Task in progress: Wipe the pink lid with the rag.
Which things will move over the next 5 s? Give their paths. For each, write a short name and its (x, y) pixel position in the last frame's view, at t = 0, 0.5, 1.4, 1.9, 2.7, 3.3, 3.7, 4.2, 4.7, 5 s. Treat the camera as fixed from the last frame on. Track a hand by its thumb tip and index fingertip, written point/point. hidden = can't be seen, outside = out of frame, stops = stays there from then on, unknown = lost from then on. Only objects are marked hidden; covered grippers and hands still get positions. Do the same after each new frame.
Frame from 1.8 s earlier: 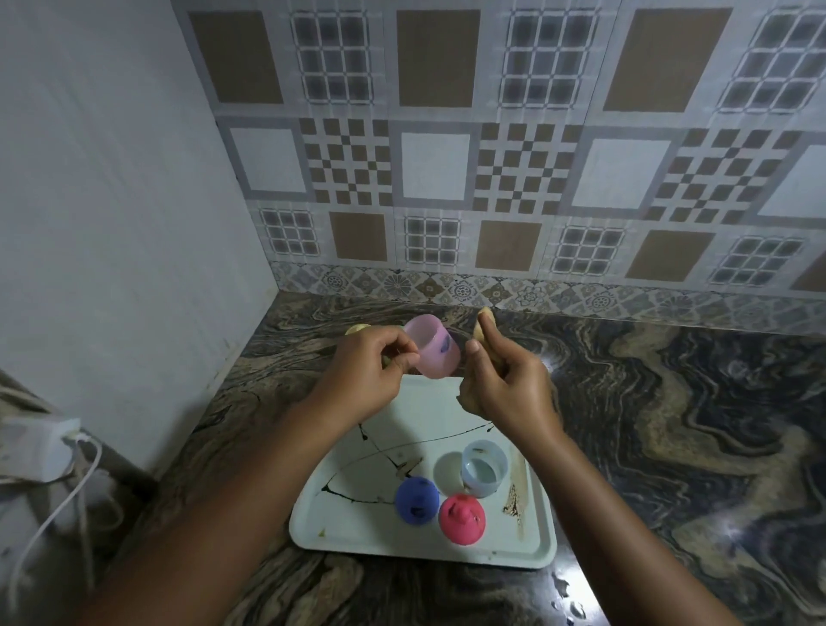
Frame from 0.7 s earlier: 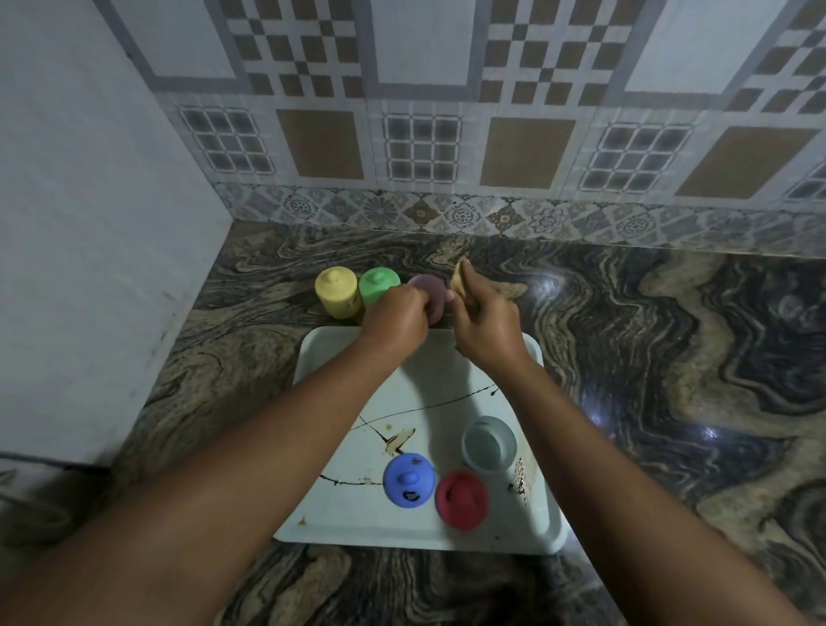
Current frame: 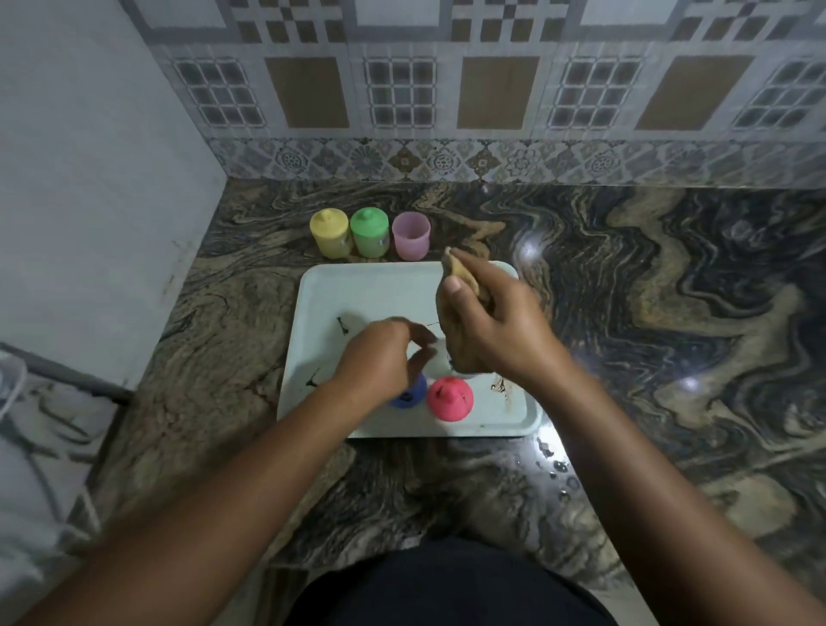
pink lid: (450, 398) (452, 400) (433, 352) (423, 325) (417, 317) (422, 313) (416, 308) (424, 312) (428, 315) (431, 311)
tan rag: (457, 287) (473, 379) (480, 360) (457, 333) (452, 313) (457, 315) (448, 300) (455, 290) (457, 285) (467, 275)
left hand: (433, 348)/(433, 343) (460, 396)/(442, 391) (428, 365)/(414, 330) (424, 344)/(437, 327) (409, 327)/(437, 309) (425, 332)/(444, 299) (403, 314)/(417, 278) (427, 337)/(414, 280) (438, 342)/(414, 279) (425, 332)/(415, 285)
right hand: (452, 282)/(451, 254) (463, 390)/(466, 364) (484, 366)/(483, 328) (455, 366)/(454, 321) (460, 340)/(458, 294) (467, 329)/(460, 288) (458, 325)/(448, 285) (463, 319)/(454, 280) (469, 313)/(456, 280) (482, 291)/(460, 260)

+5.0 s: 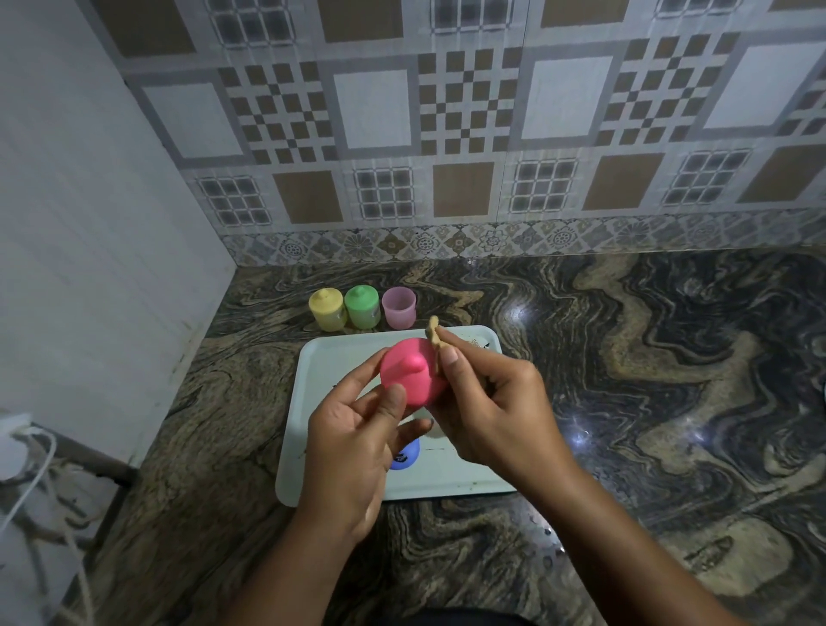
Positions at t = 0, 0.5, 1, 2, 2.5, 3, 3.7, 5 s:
pink lid: (412, 370) (416, 377) (416, 374) (417, 377) (422, 392) (409, 377) (399, 399) (391, 335)
tan rag: (435, 337) (429, 336) (430, 332) (432, 338) (434, 340) (434, 354) (418, 367) (431, 309)
left hand: (404, 387)/(396, 348) (388, 375)/(397, 346) (400, 385)/(405, 348) (393, 379)/(400, 349) (429, 419)/(407, 354) (400, 408)/(395, 354) (393, 409)/(396, 368) (390, 340)/(387, 324)
right hand: (447, 349)/(430, 326) (441, 354)/(425, 331) (443, 350)/(429, 328) (440, 358)/(430, 327) (448, 356)/(433, 330) (442, 384)/(432, 345) (427, 398)/(417, 363) (436, 330)/(439, 300)

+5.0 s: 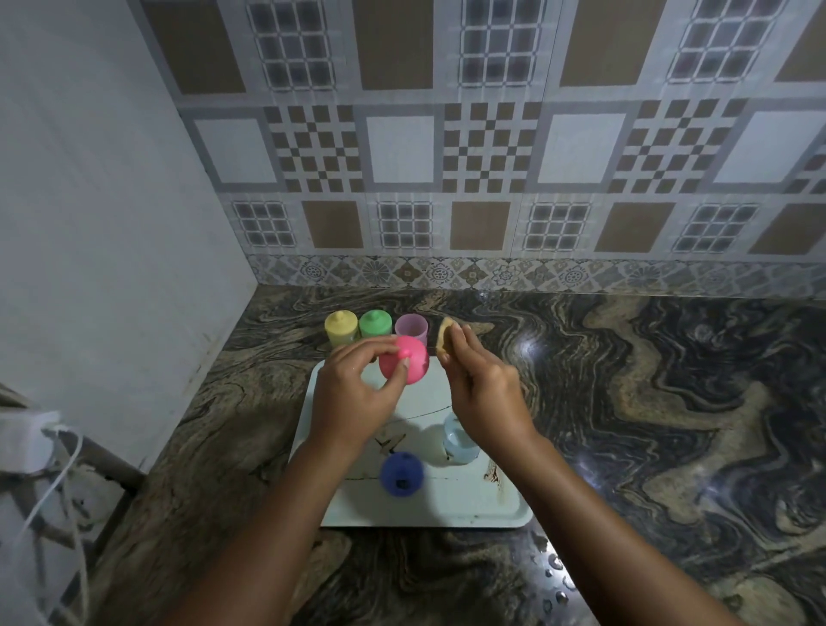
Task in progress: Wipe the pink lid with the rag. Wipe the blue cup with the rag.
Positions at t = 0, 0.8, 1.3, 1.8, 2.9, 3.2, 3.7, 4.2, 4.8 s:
pink lid: (404, 360) (413, 321) (415, 324) (418, 323) (410, 325) stops
translucent blue cup: (458, 440) (458, 440) (458, 440) (458, 440) (464, 434) (461, 442) (455, 356) (465, 335) (461, 336)
tan rag: (444, 338) (442, 304) (445, 306) (450, 307) (505, 432) (506, 437) (486, 396) (512, 358) (492, 342)
left hand: (403, 366)/(401, 350) (409, 317)/(407, 315) (408, 321)/(406, 324) (418, 315)/(411, 312) (459, 457)/(463, 436) (448, 444)/(453, 443) (439, 328)/(439, 325) (440, 300)/(453, 289) (457, 298)/(459, 302)
right hand: (447, 358)/(452, 330) (443, 313)/(447, 302) (447, 316)/(451, 307) (451, 315)/(454, 304) (505, 423)/(501, 431) (509, 431)/(508, 447) (476, 382)/(474, 388) (449, 394)/(473, 405) (445, 374)/(496, 321)

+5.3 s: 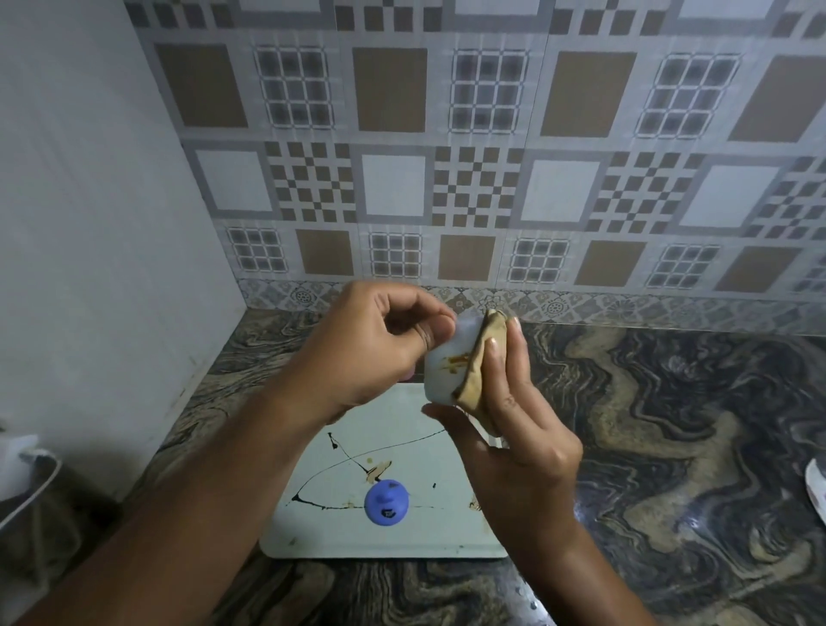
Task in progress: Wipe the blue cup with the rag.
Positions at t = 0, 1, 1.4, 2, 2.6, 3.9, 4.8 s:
translucent blue cup: (452, 359) (452, 372) (434, 375) (452, 369) (456, 361) (453, 355) (461, 352)
tan rag: (480, 367) (488, 372) (462, 373) (485, 376) (499, 370) (489, 365) (502, 356)
left hand: (452, 322)/(461, 322) (450, 327)/(455, 327) (433, 343)/(437, 350) (437, 331)/(445, 334) (428, 341)/(434, 350) (428, 320)/(440, 316) (430, 328)/(444, 318)
right hand: (436, 399)/(495, 340) (434, 406)/(487, 348) (417, 415)/(469, 351) (437, 408)/(491, 349) (495, 390)/(508, 355) (450, 391)/(500, 338) (445, 394)/(508, 328)

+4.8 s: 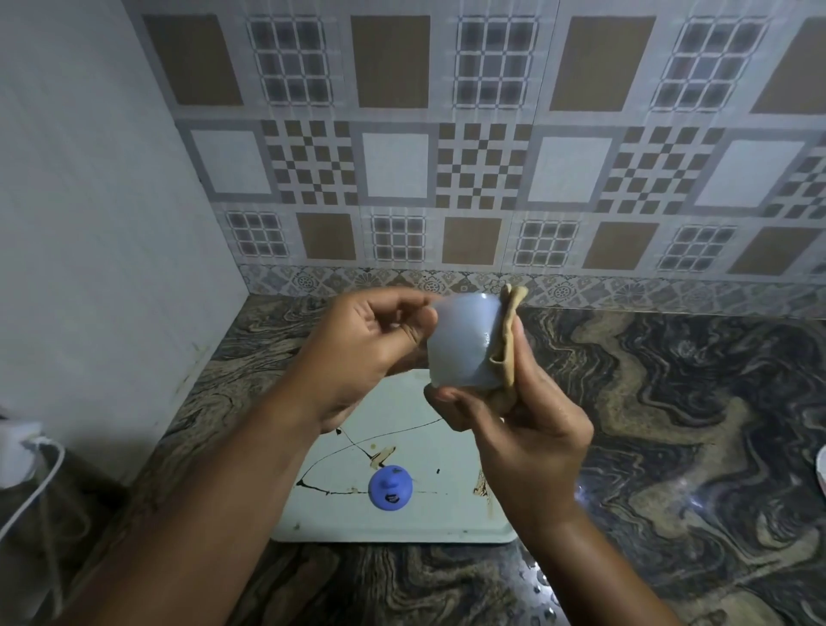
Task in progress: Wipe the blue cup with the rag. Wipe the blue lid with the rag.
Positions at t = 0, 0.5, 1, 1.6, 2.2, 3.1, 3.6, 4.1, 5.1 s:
translucent blue cup: (465, 339) (463, 331) (467, 336) (419, 323) (432, 347) (441, 335) (439, 335) (437, 347) (437, 347)
tan rag: (508, 343) (507, 337) (508, 344) (454, 365) (461, 340) (465, 335) (469, 342) (432, 420) (427, 460)
left hand: (433, 315)/(447, 304) (432, 303)/(441, 294) (438, 311)/(443, 302) (416, 330)/(413, 325) (430, 357)/(430, 369) (433, 347)/(436, 356) (438, 355)/(443, 345) (391, 460)/(402, 449) (392, 472)/(388, 467)
right hand: (448, 383)/(515, 314) (444, 371)/(511, 302) (456, 379)/(515, 315) (451, 396)/(455, 364) (455, 356)/(466, 336) (460, 348)/(472, 333) (461, 352)/(476, 334) (423, 431)/(437, 407) (422, 477)/(430, 443)

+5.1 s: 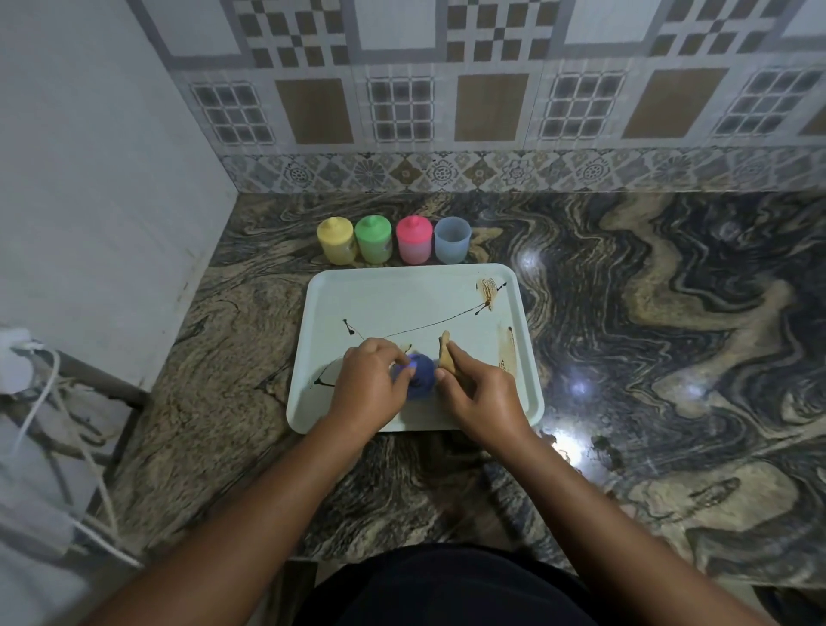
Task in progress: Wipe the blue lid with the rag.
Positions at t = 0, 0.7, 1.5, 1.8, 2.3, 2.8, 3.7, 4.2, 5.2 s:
blue lid: (416, 376) (422, 299) (428, 282) (429, 286) (431, 285) (426, 286) (436, 287) (426, 285) (435, 293)
tan rag: (447, 355) (453, 321) (462, 277) (462, 292) (466, 281) (462, 283) (464, 268) (457, 269) (464, 269)
left hand: (409, 368)/(406, 364) (414, 307)/(430, 297) (434, 297)/(449, 269) (414, 280)/(439, 277) (439, 297)/(444, 268) (427, 291)/(437, 269) (433, 300)/(425, 260) (434, 299)/(421, 257) (411, 295)/(418, 260)
right hand: (442, 371)/(449, 338) (452, 323)/(447, 283) (465, 301)/(452, 265) (467, 302)/(447, 272) (474, 297)/(449, 275) (467, 302)/(443, 276) (473, 285)/(446, 264) (467, 293)/(449, 255) (470, 294)/(455, 255)

